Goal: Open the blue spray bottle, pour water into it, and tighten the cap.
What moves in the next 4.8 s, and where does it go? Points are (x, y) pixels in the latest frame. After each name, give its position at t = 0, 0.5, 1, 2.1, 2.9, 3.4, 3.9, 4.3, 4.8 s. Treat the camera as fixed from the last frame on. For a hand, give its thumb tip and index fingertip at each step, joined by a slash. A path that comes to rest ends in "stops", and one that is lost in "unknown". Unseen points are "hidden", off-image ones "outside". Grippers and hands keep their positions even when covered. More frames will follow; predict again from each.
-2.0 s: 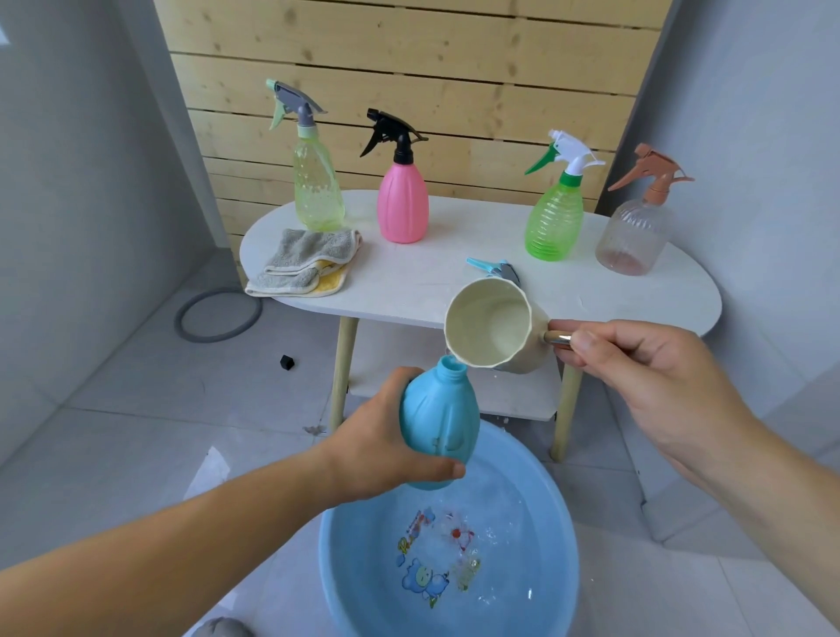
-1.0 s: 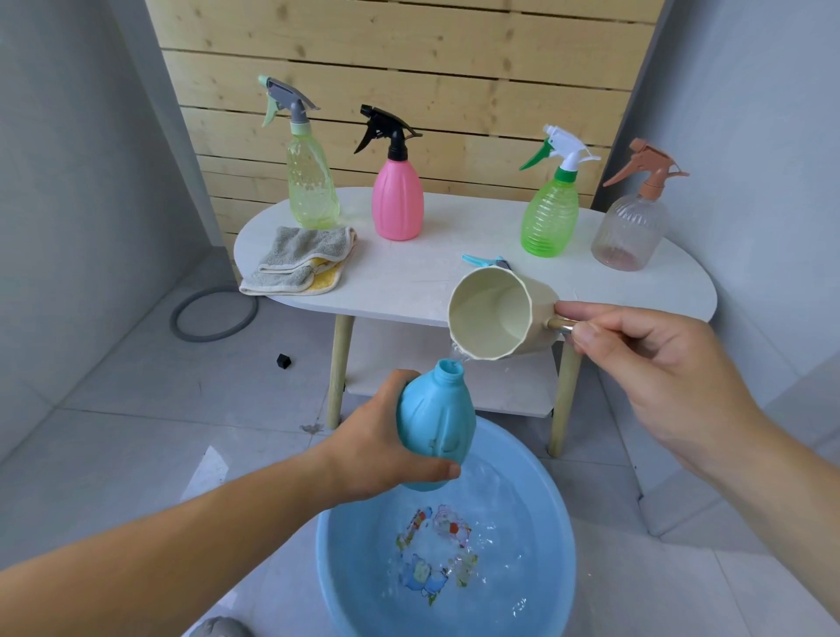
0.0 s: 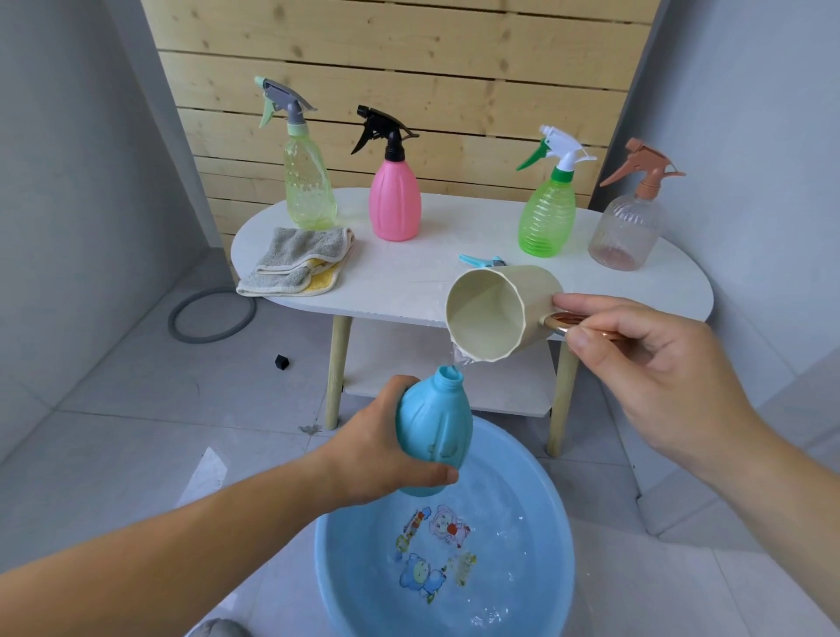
blue spray bottle body: (434, 427) (435, 429) (435, 431) (429, 435) (414, 477) (412, 475) (402, 470) (402, 446) (412, 426)
cream mug with metal handle: (501, 313) (501, 309) (504, 306) (475, 335) (455, 464) (454, 470) (448, 488) (450, 441) (488, 357)
left hand: (455, 472)/(433, 389) (455, 476)/(433, 394) (455, 478)/(434, 393) (448, 477)/(426, 400) (429, 524)/(413, 450) (429, 520)/(413, 450) (418, 512)/(402, 444) (421, 488)/(402, 413) (436, 473)/(415, 385)
right hand: (566, 335)/(561, 346) (577, 337)/(557, 344) (569, 341)/(554, 346) (528, 369)/(529, 384) (469, 481)/(482, 503) (474, 505)/(480, 516) (469, 504)/(484, 524) (484, 446)/(481, 460) (560, 358)/(551, 388)

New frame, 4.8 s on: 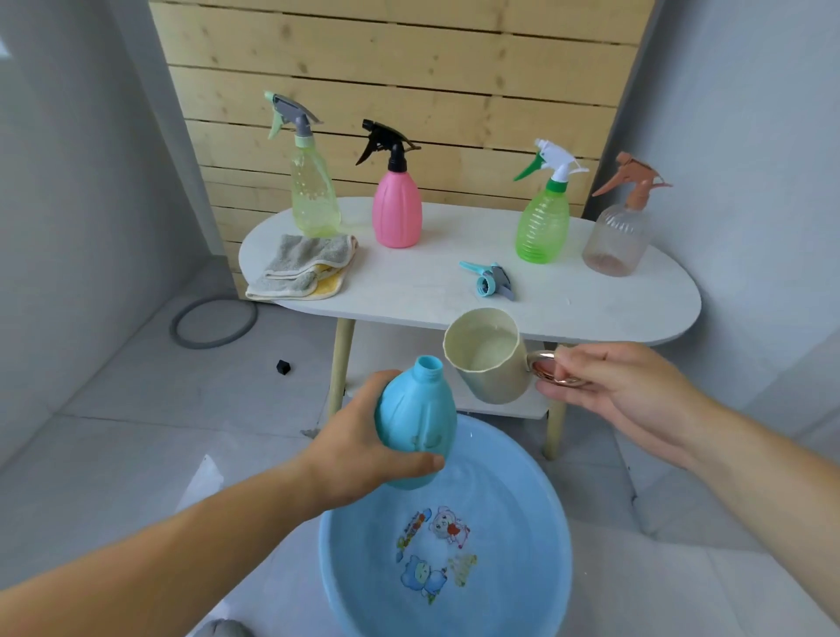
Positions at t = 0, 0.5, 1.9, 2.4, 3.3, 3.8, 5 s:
blue spray bottle body: (417, 420) (431, 417) (435, 420) (436, 421) (436, 425) stops
cream mug with metal handle: (488, 355) (492, 328) (500, 316) stops
left hand: (440, 464)/(419, 382) (454, 462)/(431, 382) (457, 462)/(434, 386) (456, 463)/(434, 385) (457, 466)/(435, 388) stops
right hand: (557, 354)/(548, 384) (568, 330)/(546, 344) (572, 331)/(554, 332) (570, 336)/(556, 342) (571, 337)/(555, 345) (565, 342)/(553, 350) (555, 357)/(551, 366)

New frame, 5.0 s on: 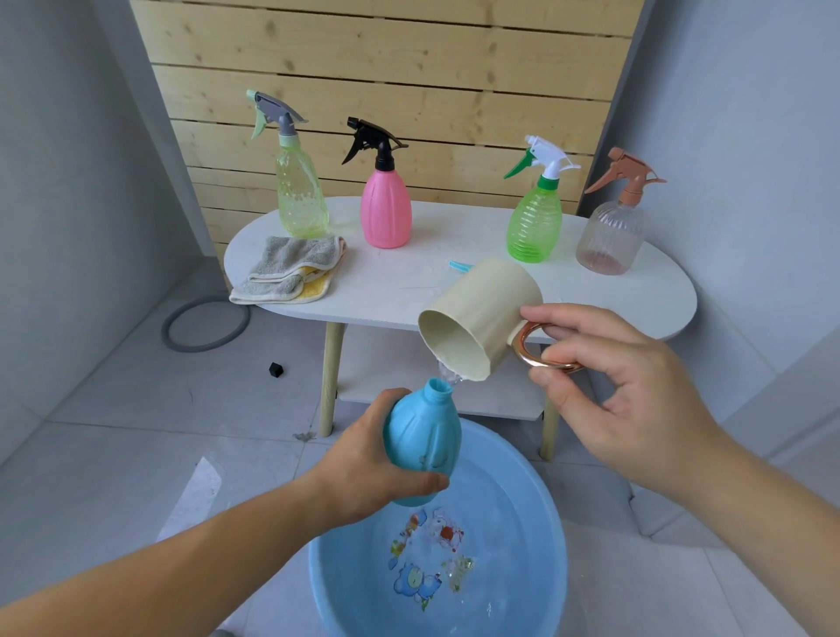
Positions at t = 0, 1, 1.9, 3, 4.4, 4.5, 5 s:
blue spray bottle body: (423, 437) (408, 452) (397, 459) (395, 436) (422, 425) stops
cream mug with metal handle: (480, 318) (466, 456) (447, 478) (461, 424) (473, 325) stops
left hand: (445, 480)/(422, 398) (428, 493)/(407, 419) (415, 501)/(400, 435) (419, 474)/(392, 401) (448, 469)/(421, 385) stops
right hand: (540, 365)/(536, 374) (483, 445)/(480, 459) (461, 510)/(466, 520) (508, 423)/(511, 444) (560, 332)/(539, 344) (548, 327)/(534, 337) (546, 335)/(533, 328)

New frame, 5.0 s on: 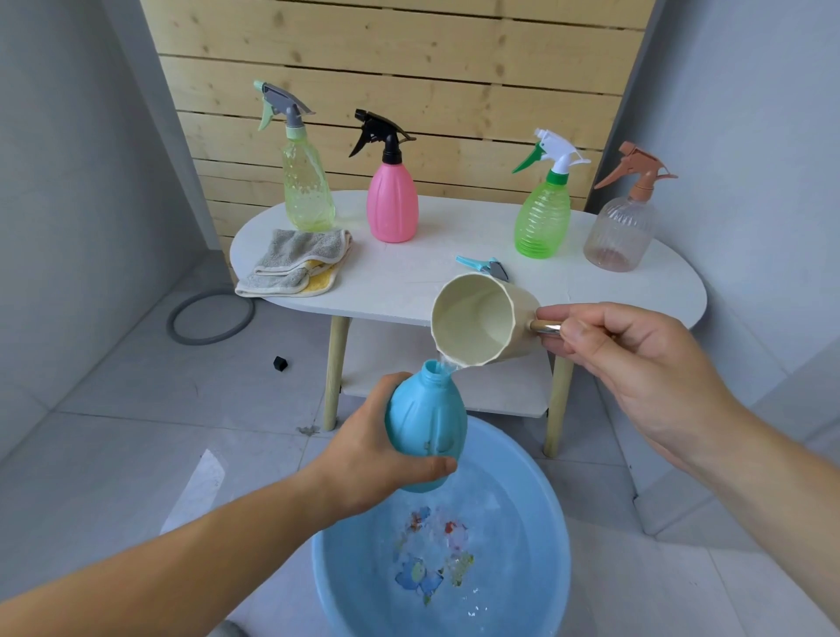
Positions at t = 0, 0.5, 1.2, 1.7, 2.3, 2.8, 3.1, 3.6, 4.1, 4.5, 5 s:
blue spray bottle body: (427, 423) (428, 426) (427, 429) (426, 428) (426, 422) (444, 423) (450, 412) (467, 368) (495, 365) (485, 360) (430, 353)
cream mug with metal handle: (484, 320) (488, 319) (484, 324) (483, 327) (520, 391) (561, 390) (561, 383) (612, 268) (612, 274) (605, 255) (605, 255)
left hand: (453, 466)/(428, 382) (452, 470)/(429, 387) (453, 471)/(429, 388) (452, 471)/(428, 388) (452, 465)/(427, 383) (469, 467)/(446, 387) (480, 456)/(451, 376) (496, 410)/(467, 335) (517, 403)/(500, 337) (509, 398)/(490, 331) (457, 388)/(432, 326)
right hand: (556, 331)/(542, 323) (580, 326)/(545, 331) (561, 334)/(548, 345) (556, 339)/(542, 347) (556, 390)/(559, 406) (575, 427)/(579, 433) (579, 402)/(586, 412) (653, 265)/(665, 278) (659, 258)/(656, 266) (567, 222)/(564, 232) (472, 283)/(479, 284)

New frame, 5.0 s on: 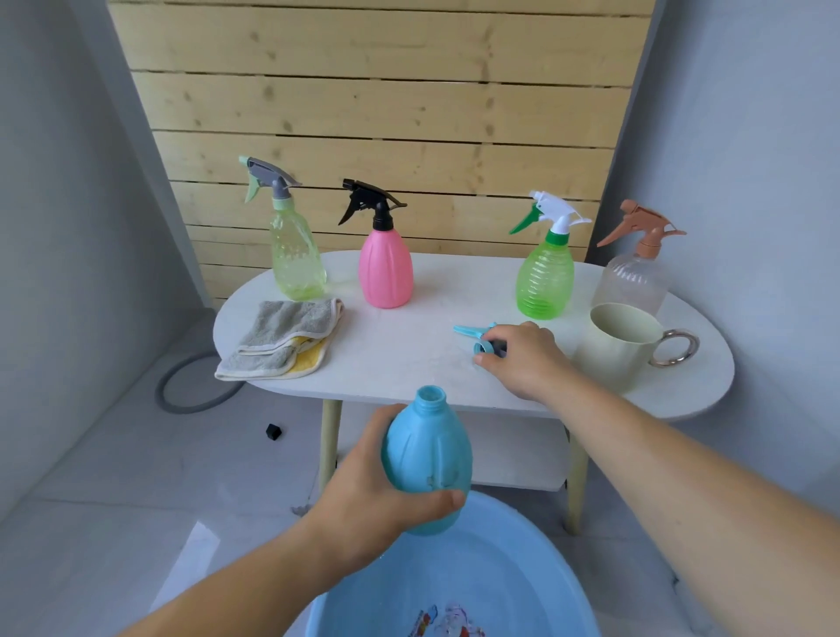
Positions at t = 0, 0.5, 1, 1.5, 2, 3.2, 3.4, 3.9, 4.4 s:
blue spray bottle body: (428, 457) (404, 460) (422, 490) (435, 495) (454, 507) (431, 479) (428, 468) (433, 472) (459, 503)
blue and grey spray head: (487, 341) (519, 269) (516, 242) (433, 370) (460, 382) (444, 364) (443, 360) (442, 363) (457, 373)
left hand: (461, 504)/(429, 420) (438, 507)/(406, 422) (459, 549)/(424, 442) (473, 548)/(439, 434) (488, 555)/(462, 452) (473, 521)/(432, 427) (473, 503)/(431, 419) (472, 514)/(438, 419) (483, 551)/(462, 456)
right hand: (473, 355)/(481, 355) (506, 305)/(504, 277) (518, 320)/(506, 277) (452, 408)/(438, 350) (460, 425)/(428, 356) (460, 369)/(456, 314) (461, 373)/(446, 306) (478, 391)/(466, 344) (456, 416)/(432, 396)

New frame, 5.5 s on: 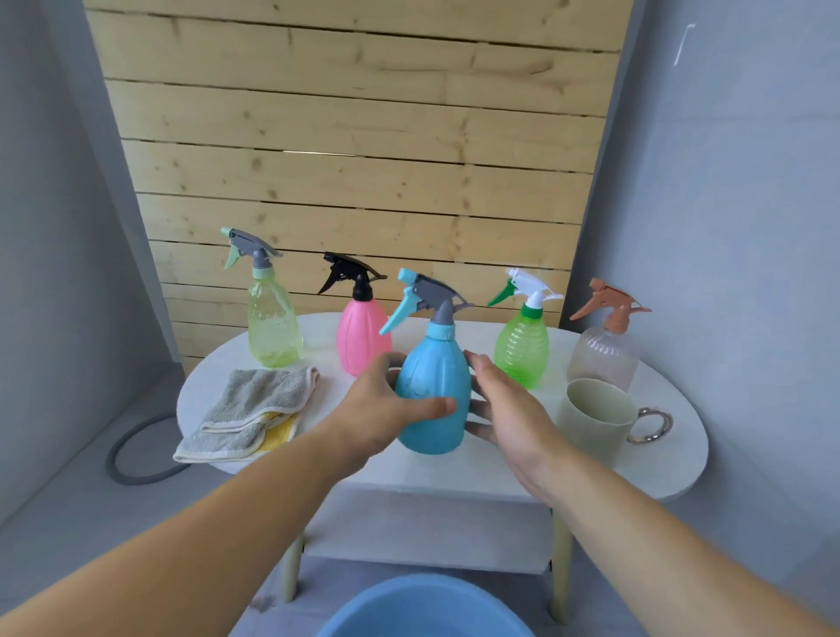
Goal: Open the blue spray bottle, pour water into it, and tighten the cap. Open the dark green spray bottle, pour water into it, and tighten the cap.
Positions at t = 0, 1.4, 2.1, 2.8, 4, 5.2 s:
blue spray bottle body: (433, 394) (448, 342) stops
blue and grey spray head: (429, 298) (445, 278) stops
dark green ribbed bottle body: (522, 349) (522, 349) (527, 342) (440, 561) (435, 603) (378, 569)
white and green spray head: (528, 288) (528, 288) (543, 278) (522, 466) (526, 493) (560, 389)
left hand: (456, 410)/(421, 365) (444, 357)/(415, 346) (480, 393)/(462, 361) outside/(429, 516) outside/(439, 554) (403, 600)/(366, 542)
right hand: (476, 358)/(439, 358) (482, 319)/(482, 308) (546, 285)/(541, 275) (487, 506)/(501, 497) (501, 531)/(499, 505) (528, 395)/(532, 386)

